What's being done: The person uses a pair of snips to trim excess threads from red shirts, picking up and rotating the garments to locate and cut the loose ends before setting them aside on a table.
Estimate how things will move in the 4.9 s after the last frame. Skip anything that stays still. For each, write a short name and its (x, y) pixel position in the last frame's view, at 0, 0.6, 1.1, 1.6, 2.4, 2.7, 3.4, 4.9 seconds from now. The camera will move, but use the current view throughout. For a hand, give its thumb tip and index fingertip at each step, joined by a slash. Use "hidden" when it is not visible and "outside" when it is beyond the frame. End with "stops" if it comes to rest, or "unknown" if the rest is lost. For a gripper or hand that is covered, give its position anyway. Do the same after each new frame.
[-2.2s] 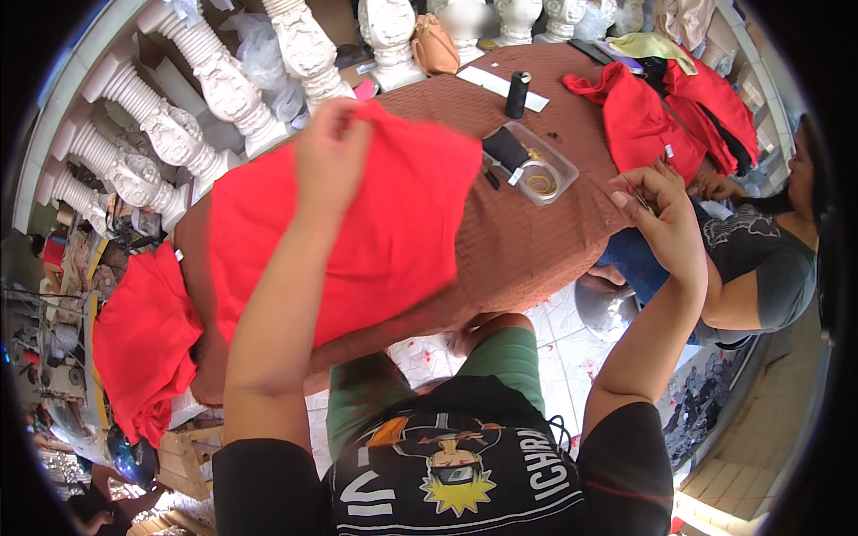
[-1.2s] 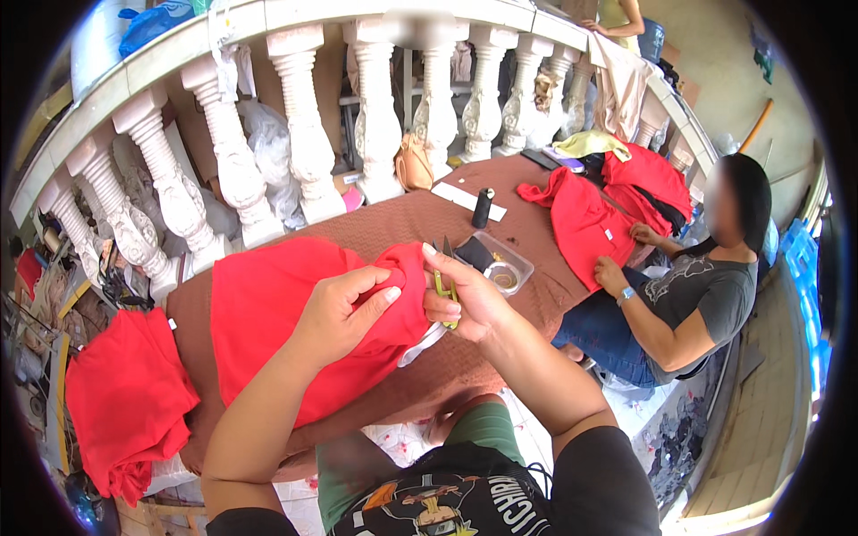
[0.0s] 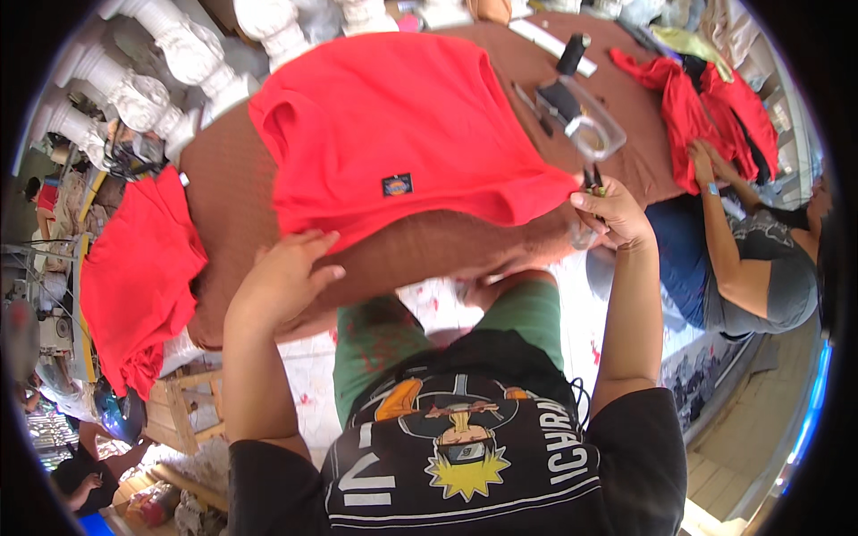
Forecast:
red garment with black label: (395, 134) (440, 158) (442, 166) (426, 169) (422, 173) stops
yellow-green thread snips: (594, 185) (572, 207) (627, 206) (486, 206) (496, 207) (485, 215) (489, 209) (508, 179)
left hand: (330, 261)/(327, 228) (480, 259)/(484, 242) (396, 258)/(387, 220) (451, 223)/(452, 205) (425, 195)/(429, 196) (427, 195)/(433, 195) (409, 219)/(410, 221) (420, 232)/(411, 247)
right hand: (576, 189)/(572, 190) (548, 216)/(548, 213) (605, 214)/(605, 210) (472, 206)/(469, 200) (477, 206)/(471, 201) (466, 221)/(471, 205) (472, 213)/(481, 197) (507, 190)/(502, 175)

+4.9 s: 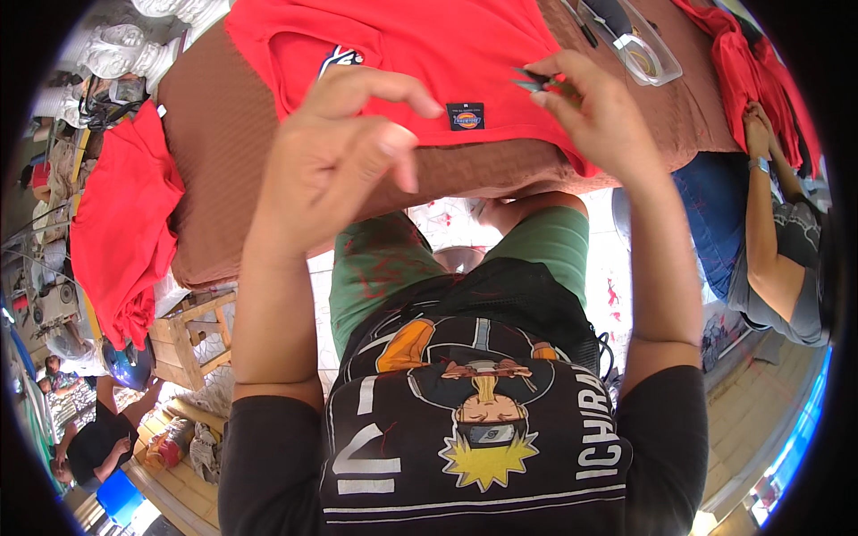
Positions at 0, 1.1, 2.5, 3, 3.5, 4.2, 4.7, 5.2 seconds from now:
red garment with black label: (416, 60) (393, 50) (428, 63) stops
yellow-green thread snips: (542, 82) (542, 113) (520, 142) (498, 149) (494, 142) (513, 144) (487, 135) (501, 131)
left hand: (412, 142)/(402, 163) (293, 87)/(299, 83) (458, 153)/(462, 130) (439, 129)/(439, 127) (431, 127)/(442, 120) (453, 136)/(452, 129) (440, 121)/(437, 118) (466, 137)/(458, 118)
right hand: (539, 96)/(533, 77) (519, 130)/(526, 101) (505, 146)/(501, 126) (479, 161)/(483, 137) (477, 155)/(488, 144) (485, 161)/(489, 144) (461, 141)/(468, 118) (473, 131)/(478, 124)

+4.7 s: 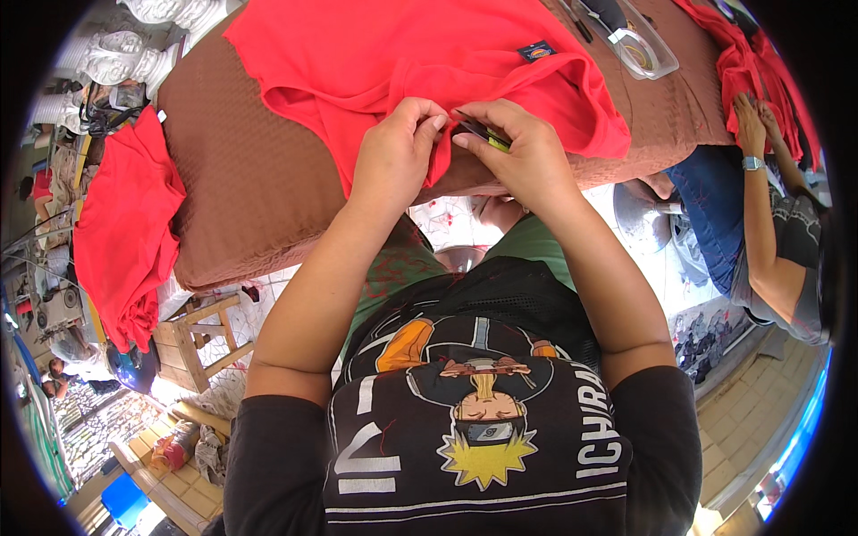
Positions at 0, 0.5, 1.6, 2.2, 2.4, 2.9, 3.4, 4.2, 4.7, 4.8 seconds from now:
yellow-green thread snips: (484, 133) (499, 128) (484, 134) (483, 140) (484, 144) (479, 142) (532, 109) (489, 133) (504, 124) (504, 125)
left hand: (438, 119)/(435, 117) (463, 135)/(455, 116) (451, 121)/(453, 127) (455, 130)/(453, 133) (457, 128)/(457, 133) (461, 126)/(458, 144) (423, 109)/(434, 107) (435, 119)/(437, 123) (434, 120)/(434, 116) (444, 124)/(441, 113)
right hand: (459, 139)/(465, 116) (470, 129)/(476, 122) (492, 141)/(490, 124) (487, 146)/(491, 133) (489, 150)/(493, 137) (483, 150)/(487, 135) (514, 117)/(511, 93) (468, 141)/(467, 126) (472, 127)/(476, 127) (474, 128)/(477, 127)

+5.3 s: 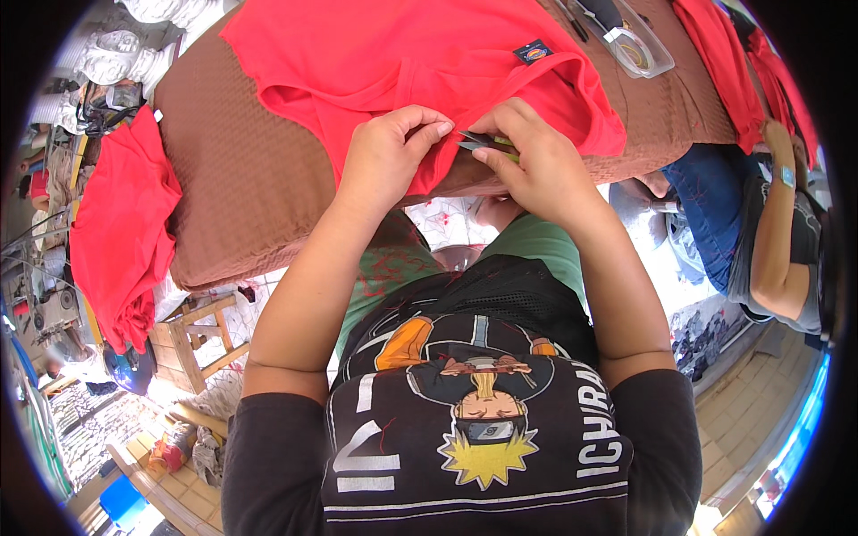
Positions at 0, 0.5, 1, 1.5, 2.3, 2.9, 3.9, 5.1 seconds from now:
red garment with black label: (420, 67) (421, 64) (435, 32) (400, 57) (403, 77) (386, 68) (401, 74) (402, 77)
yellow-green thread snips: (488, 143) (504, 119) (457, 114) (488, 114) (482, 134) (498, 114) (475, 126) (482, 139)
left hand: (442, 129)/(441, 128) (410, 200)/(406, 192) (417, 134)/(416, 119) (431, 141)/(430, 121) (433, 132)/(434, 125) (392, 143)/(406, 145) (449, 144)/(446, 134) (444, 140)/(450, 137)
right hand: (480, 151)/(483, 127) (490, 126)/(492, 109) (447, 123)/(455, 109) (468, 120)/(464, 107) (478, 145)/(467, 125) (478, 129)/(472, 104) (459, 130)/(462, 117) (482, 146)/(486, 137)

